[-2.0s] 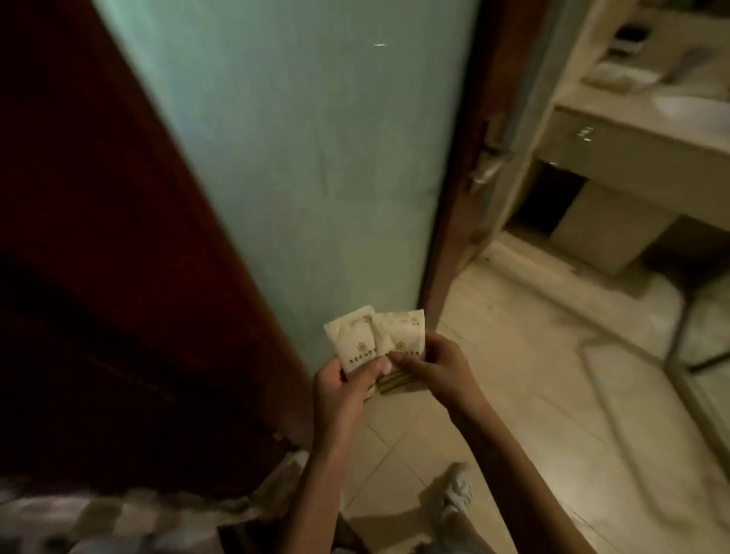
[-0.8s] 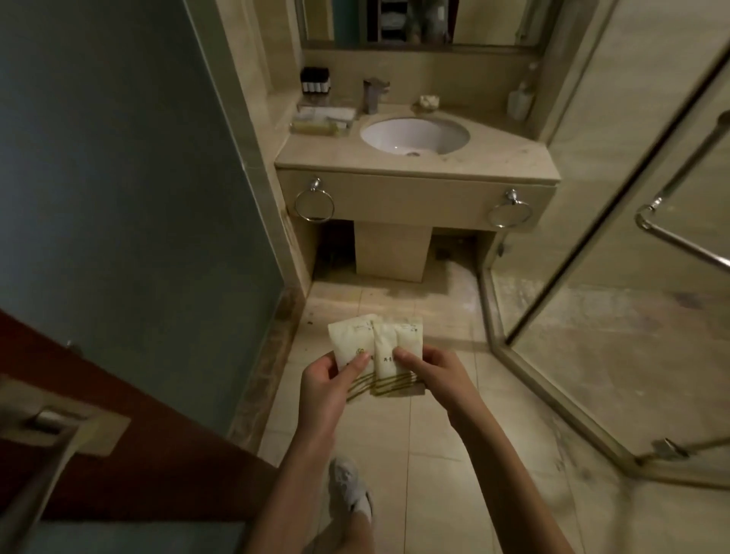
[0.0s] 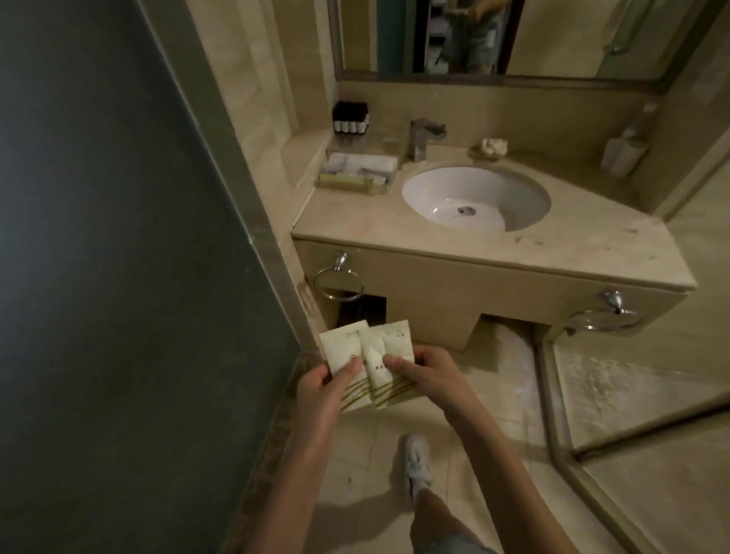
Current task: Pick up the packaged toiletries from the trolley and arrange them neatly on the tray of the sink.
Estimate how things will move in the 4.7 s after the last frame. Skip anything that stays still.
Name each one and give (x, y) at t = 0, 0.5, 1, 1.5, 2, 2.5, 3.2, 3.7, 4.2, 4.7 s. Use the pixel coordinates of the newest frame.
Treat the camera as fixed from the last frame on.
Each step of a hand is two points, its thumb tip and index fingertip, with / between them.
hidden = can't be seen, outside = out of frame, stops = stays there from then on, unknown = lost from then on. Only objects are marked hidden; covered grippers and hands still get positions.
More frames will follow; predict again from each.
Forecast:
cream toiletry packet with gold stripes: (389, 361) (413, 228) (368, 170) (342, 147) (334, 158) stops
cream toiletry packet with gold stripes: (347, 363) (383, 232) (344, 164) (323, 160) (320, 164) (321, 161) (326, 157) (344, 152) (349, 160) (347, 160)
left hand: (363, 363)/(357, 358) (392, 235)/(394, 238) (353, 168)/(352, 171) (324, 162)/(325, 167) (321, 166)/(322, 170) (321, 164)/(322, 166) (325, 160)/(323, 164) (330, 162)/(331, 157) (345, 174)/(342, 159) (339, 173)/(336, 162)
right hand: (384, 357)/(382, 358) (410, 228)/(408, 231) (370, 169)/(368, 179) (343, 151)/(346, 156) (332, 163)/(337, 167) (336, 165)/(339, 152) (334, 153)/(333, 159) (351, 158)/(352, 160) (352, 165)/(361, 165) (347, 178)/(348, 167)

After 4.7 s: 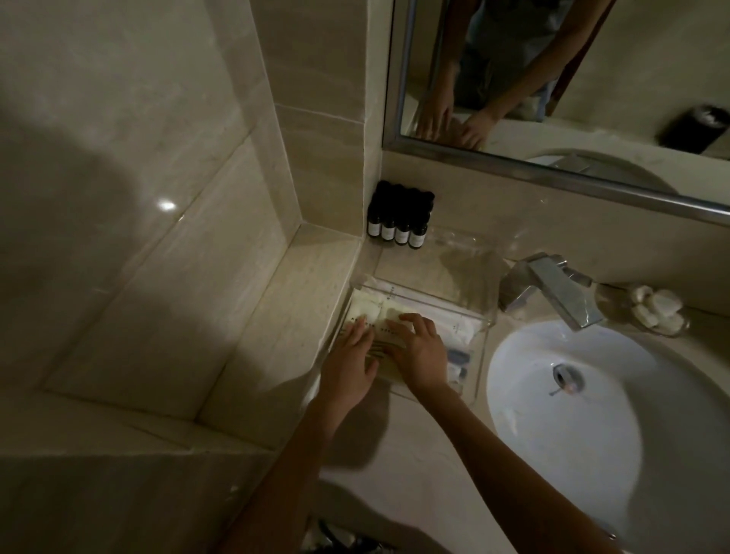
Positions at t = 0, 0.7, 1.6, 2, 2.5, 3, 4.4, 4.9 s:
left hand: (377, 354)/(371, 319) (360, 390)/(360, 368) outside unknown
right hand: (388, 353)/(393, 330) (434, 369)/(433, 356) outside unknown

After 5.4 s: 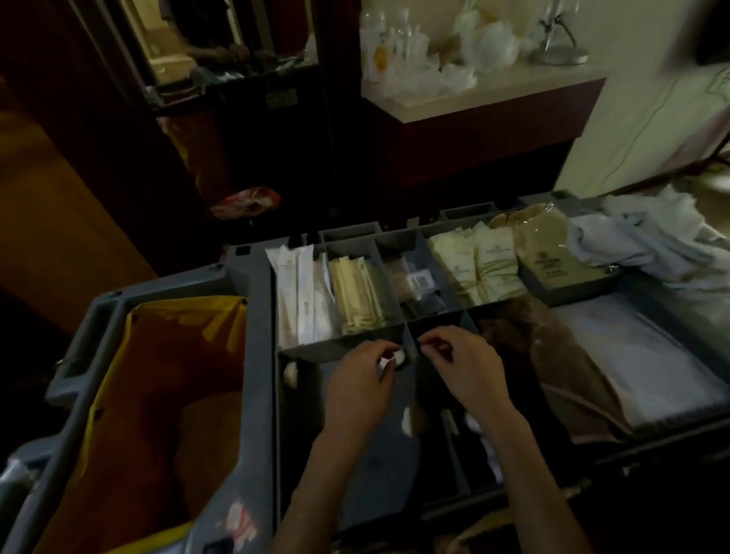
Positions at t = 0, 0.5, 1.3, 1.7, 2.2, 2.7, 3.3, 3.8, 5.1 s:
cream toiletry packet with gold stripes: (456, 260) (456, 260) (444, 248) (416, 269) (416, 274) (419, 273) (419, 273) (419, 273) (401, 268)
cream toiletry packet with gold stripes: (495, 251) (495, 251) (495, 251) (495, 251) (492, 250) (478, 264) (457, 263) (461, 265) (434, 268)
left hand: (393, 361)/(398, 348) (430, 292)/(433, 281) (428, 273)/(415, 257) (414, 274)/(407, 265) (414, 276)/(408, 269) (417, 275)/(412, 266) (416, 277)/(411, 268) (417, 276)/(413, 267) (409, 273)/(402, 269)
right hand: (422, 346)/(420, 340) (469, 265)/(477, 256) (448, 256)/(447, 254) (423, 276)/(423, 270) (478, 262)/(494, 244) (473, 269)/(479, 259) (462, 268)/(472, 269) (467, 271)/(477, 266) (430, 268)/(432, 259)

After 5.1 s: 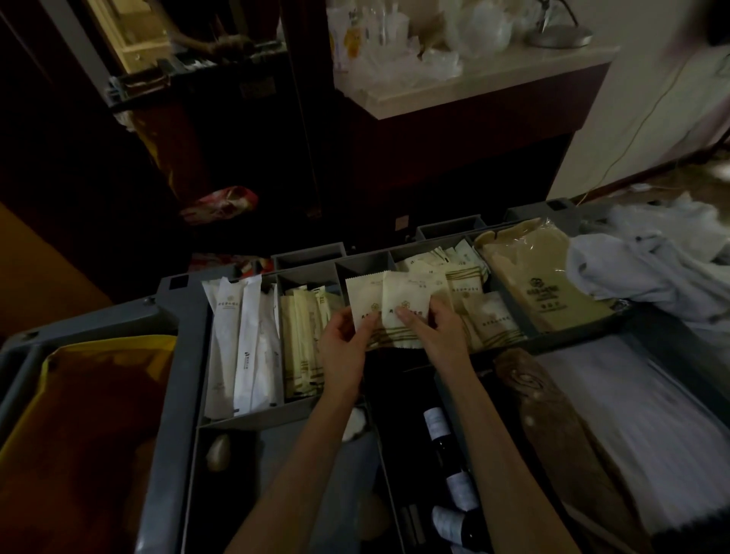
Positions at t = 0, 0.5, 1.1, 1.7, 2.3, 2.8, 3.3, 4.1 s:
cream toiletry packet with gold stripes: (365, 308) (366, 312) (364, 336) (356, 466) (365, 460) outside hidden hidden
cream toiletry packet with gold stripes: (405, 307) (406, 311) (399, 344) (396, 501) (401, 500) outside hidden hidden
left hand: (373, 315)/(367, 308) (386, 321)/(378, 308) (387, 346)/(383, 338) (370, 484)/(373, 473) (378, 480)/(383, 466) outside unknown
right hand: (399, 310)/(401, 298) (398, 314)/(401, 298) (398, 342)/(401, 334) (398, 482)/(402, 461) (405, 479)/(412, 460) outside unknown

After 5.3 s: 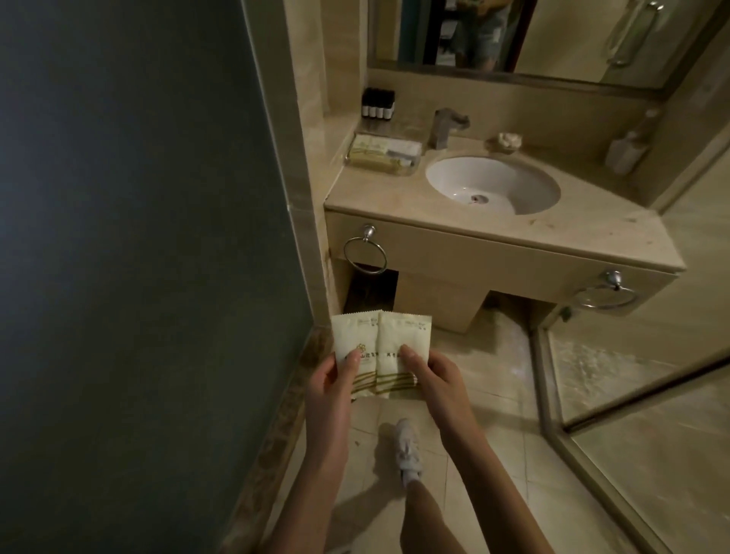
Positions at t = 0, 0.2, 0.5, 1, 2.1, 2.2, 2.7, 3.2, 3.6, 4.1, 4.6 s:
cream toiletry packet with gold stripes: (356, 353) (370, 302) (417, 221) (422, 193) (369, 152) (367, 153) (367, 156) (363, 153) (367, 151) (405, 145) (411, 154)
cream toiletry packet with gold stripes: (403, 352) (411, 301) (451, 220) (448, 199) (402, 141) (401, 144) (395, 151) stops
left hand: (362, 352)/(361, 346) (378, 300)/(375, 296) (424, 219)/(421, 217) (425, 187)/(425, 189) (369, 147)/(368, 149) (367, 149)/(366, 149) (365, 151)/(364, 154) (361, 149)/(361, 149) (365, 147)/(365, 148) (388, 148)/(390, 145) (402, 162)/(405, 150)
right hand: (406, 348)/(392, 353) (413, 295)/(402, 298) (452, 212)/(446, 217) (449, 194)/(445, 194) (404, 138)/(401, 139) (403, 140)/(401, 142) (397, 147)/(399, 151) (394, 154)/(390, 152) (387, 136)/(392, 137) (407, 144)/(409, 142) (413, 150)/(421, 149)

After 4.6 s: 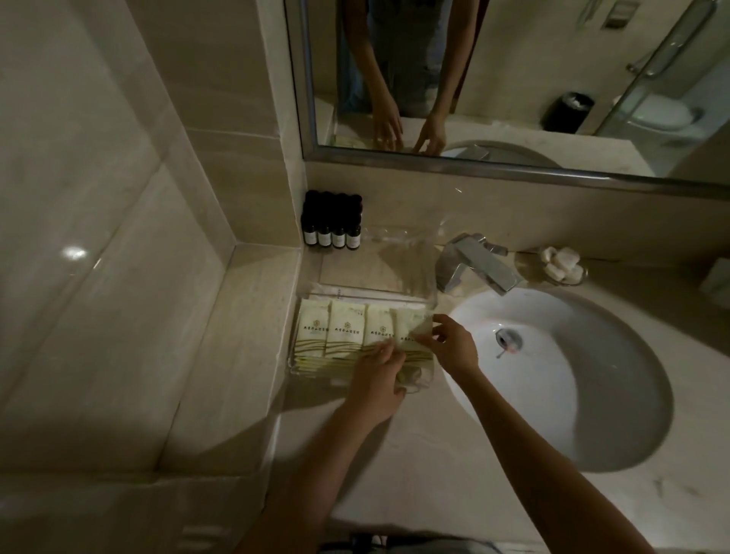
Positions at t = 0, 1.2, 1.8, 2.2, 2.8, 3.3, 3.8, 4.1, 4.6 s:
clear plastic toiletry tray: (363, 339) (363, 339) (363, 338) (364, 338) (367, 329) (365, 324) (365, 300) (368, 292) (367, 281)
left hand: (404, 381)/(403, 342) (366, 383)/(346, 343) (356, 393)/(367, 358) (356, 393)/(366, 363) (364, 380)/(371, 349) (366, 371)/(355, 311) (365, 343)/(354, 297) (364, 340)/(352, 307) (355, 327)/(354, 318)
right hand: (416, 335)/(427, 319) (436, 358)/(445, 346) (417, 370)/(425, 369) (402, 388)/(399, 385) (414, 364)/(411, 369) (410, 362)/(406, 363) (407, 338)/(401, 341) (412, 324)/(406, 332) (409, 312)/(404, 318)

